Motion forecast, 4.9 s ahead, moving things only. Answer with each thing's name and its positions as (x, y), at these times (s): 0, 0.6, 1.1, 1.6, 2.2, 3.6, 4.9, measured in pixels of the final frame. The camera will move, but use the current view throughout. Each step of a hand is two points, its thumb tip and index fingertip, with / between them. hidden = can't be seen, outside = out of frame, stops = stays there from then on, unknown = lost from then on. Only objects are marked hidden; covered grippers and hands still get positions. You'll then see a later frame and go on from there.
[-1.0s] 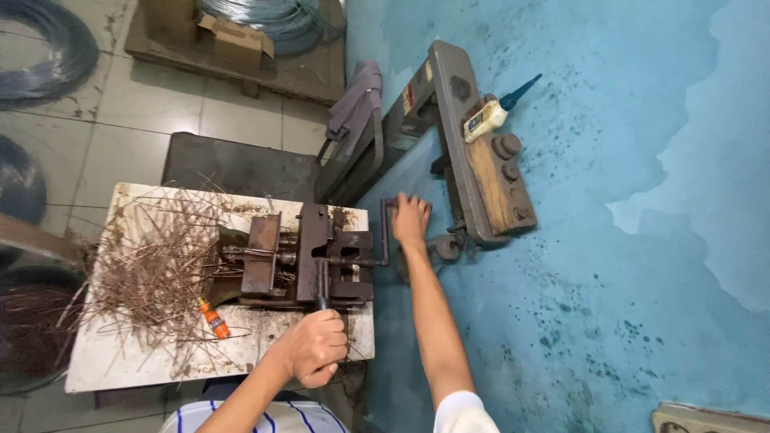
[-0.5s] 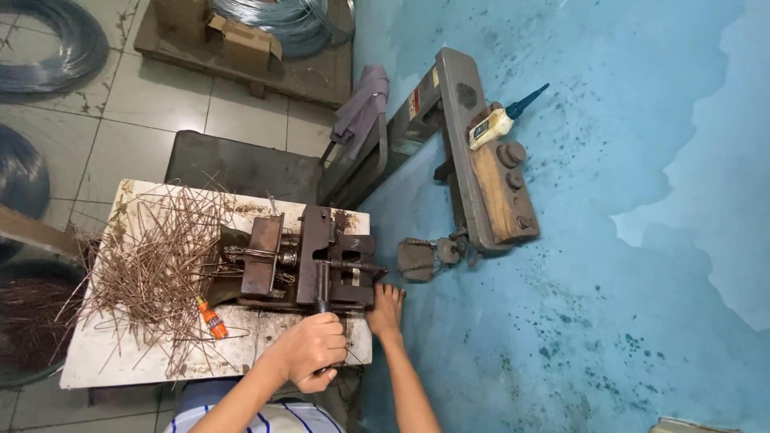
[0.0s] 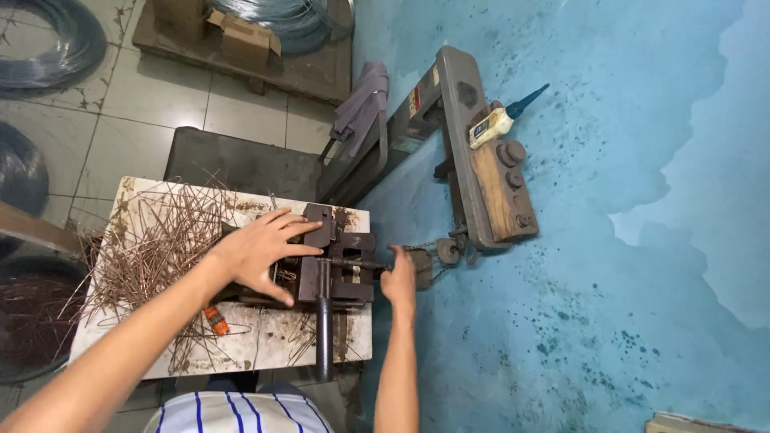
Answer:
hinged metal clamp lever with handle: (322, 286) (327, 290) (320, 192) (326, 145) stops
left hand: (297, 310)/(320, 251) (303, 294)/(317, 260) (306, 193)/(318, 191) (312, 172)/(304, 176) (248, 229)/(250, 217) (302, 283)/(291, 274) (168, 269)/(210, 254)
right hand: (389, 273)/(390, 247) (368, 253)/(372, 255) (386, 262)/(389, 263) (388, 258)/(388, 276) (405, 260)/(401, 269) (407, 259)/(400, 266) (406, 262)/(401, 262)

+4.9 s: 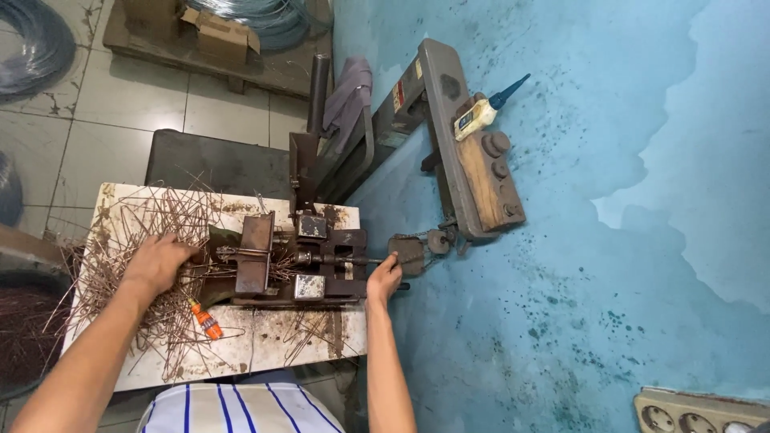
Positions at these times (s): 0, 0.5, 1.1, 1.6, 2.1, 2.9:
left hand: (155, 269)/(197, 252) (150, 271)/(198, 247) (177, 310)/(180, 277) (166, 288)/(185, 287) (171, 285)/(192, 264) (172, 236)/(173, 225)

